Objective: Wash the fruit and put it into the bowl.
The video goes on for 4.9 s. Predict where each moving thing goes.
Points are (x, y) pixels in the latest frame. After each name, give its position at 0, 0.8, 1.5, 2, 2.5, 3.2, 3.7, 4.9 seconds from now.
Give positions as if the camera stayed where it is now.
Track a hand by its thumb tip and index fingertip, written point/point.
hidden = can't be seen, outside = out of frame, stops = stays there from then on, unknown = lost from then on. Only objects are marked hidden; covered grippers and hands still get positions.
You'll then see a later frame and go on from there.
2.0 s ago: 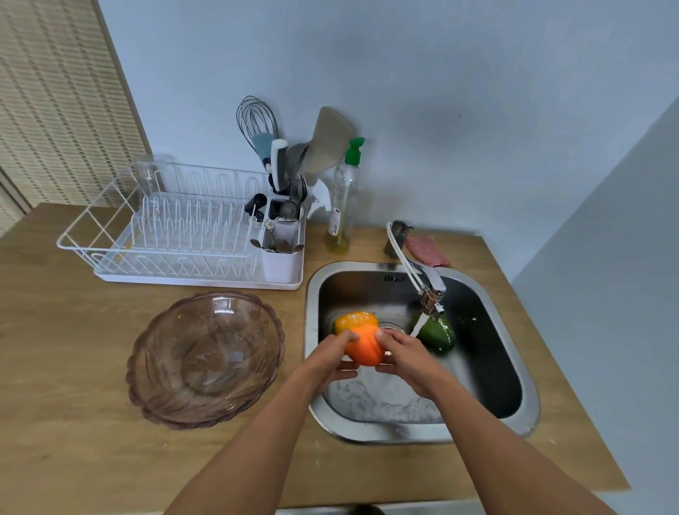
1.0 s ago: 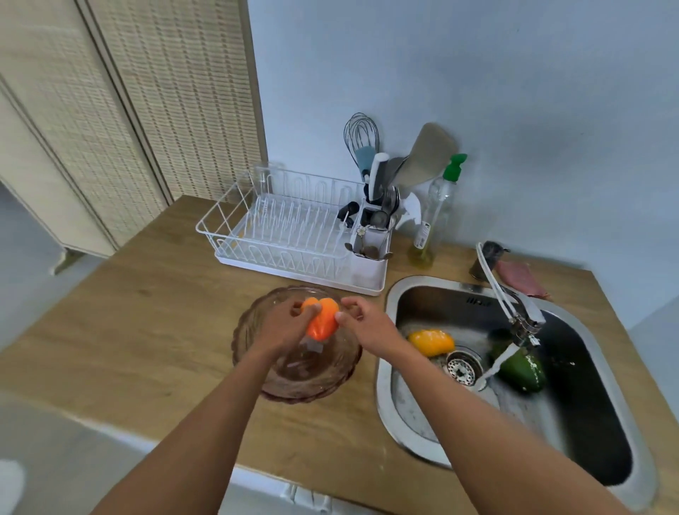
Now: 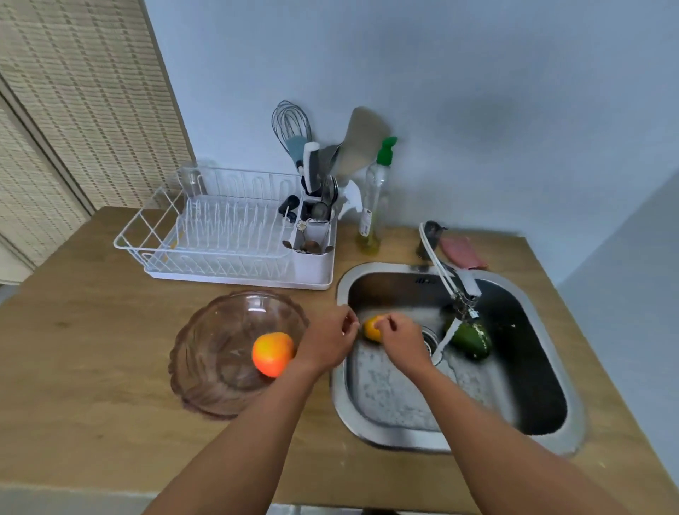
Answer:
yellow mango: (373, 328) (373, 328) (423, 347) (435, 356) (438, 353) (443, 359) (437, 352) (410, 355)
left hand: (356, 323)/(354, 327) (391, 348)/(361, 321) (440, 363)/(412, 345) (444, 367)/(422, 350) (433, 354)/(427, 347) (434, 347)/(425, 347) (428, 337)/(419, 335) (400, 340)/(385, 337)
right hand: (383, 323)/(383, 338) (450, 373)/(444, 380) (465, 365)/(461, 374) (447, 345)/(445, 349) (456, 339)/(447, 347) (452, 351)/(448, 361) (447, 353)/(445, 351) (403, 369)/(421, 349)

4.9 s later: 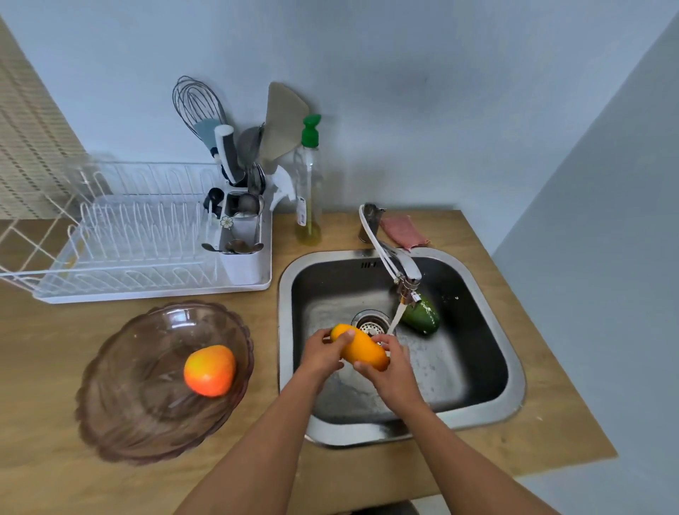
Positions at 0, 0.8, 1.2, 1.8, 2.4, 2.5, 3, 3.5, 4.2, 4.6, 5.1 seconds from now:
yellow mango: (360, 347) (358, 355) (347, 326) (239, 305) (146, 405) (160, 400) (165, 407) stops
left hand: (349, 332)/(335, 329) (342, 362)/(330, 340) (329, 327)/(327, 326) (216, 297)/(204, 287) (124, 374)/(122, 375) (135, 377)/(129, 370) (139, 385)/(144, 367) (263, 328)/(260, 333) (380, 335)/(377, 341) (371, 327)/(370, 332) (371, 332)/(372, 331)
right hand: (355, 362)/(371, 338) (356, 363)/(363, 324) (352, 328)/(363, 303) (261, 302)/(269, 297) (157, 389)/(182, 379) (177, 367)/(182, 355) (199, 356)/(202, 344) (303, 321)/(302, 341) (433, 341)/(432, 340) (422, 331)/(440, 303) (408, 319)/(428, 304)

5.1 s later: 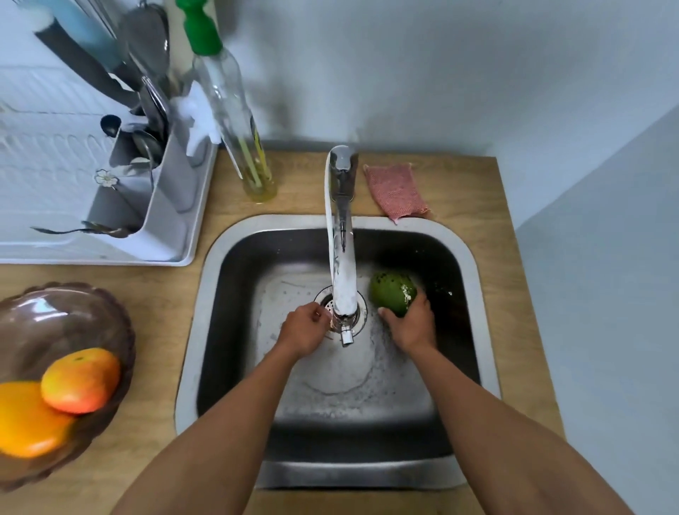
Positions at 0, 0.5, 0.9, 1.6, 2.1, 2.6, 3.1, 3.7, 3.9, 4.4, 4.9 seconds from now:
green avocado: (393, 292) (334, 334) (340, 346) (337, 345) (344, 356) (341, 358) (335, 357) (283, 326) (273, 346) (252, 369) (243, 371)
left hand: (326, 324)/(328, 322) (330, 309)/(330, 315) (333, 316)/(351, 326) (338, 316)/(335, 313) (335, 320)/(352, 329) (319, 333)/(335, 328) (335, 327)/(328, 324) (295, 351)/(288, 292) (274, 375)/(271, 317) (249, 394)/(245, 333) (234, 393)/(229, 342)
right hand: (380, 310)/(414, 290) (317, 356)/(341, 328) (364, 335)/(359, 333) (352, 325)/(333, 339) (367, 336)/(341, 359) (358, 342)/(342, 370) (348, 347)/(344, 352) (271, 363)/(295, 329) (265, 378)/(294, 333) (257, 396)/(279, 350) (261, 397)/(271, 347)

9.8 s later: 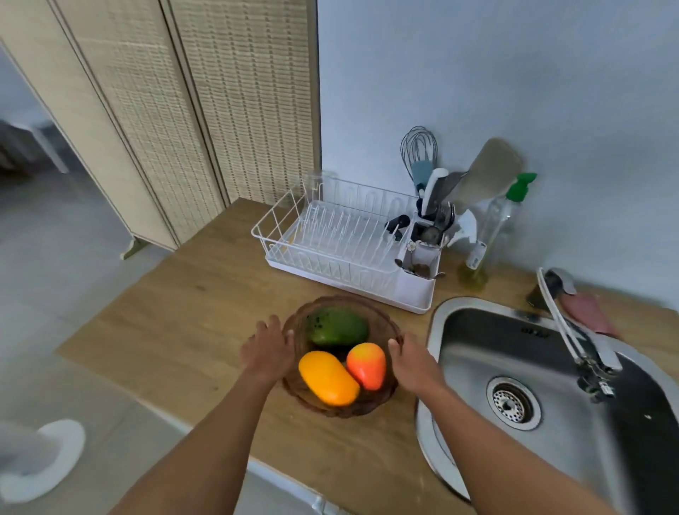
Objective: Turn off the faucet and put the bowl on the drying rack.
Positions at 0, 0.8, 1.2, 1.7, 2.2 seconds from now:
brown glass bowl: (342, 355) (292, 311) (303, 230) (343, 213) (355, 216)
left hand: (290, 329)/(276, 325) (235, 286)/(224, 301) (248, 206)/(234, 224) (301, 191)/(291, 206) (318, 194)/(310, 205)
right hand: (391, 336)/(396, 340) (350, 303)/(355, 309) (361, 226)/(366, 233) (392, 211)/(399, 216) (400, 218)/(408, 221)

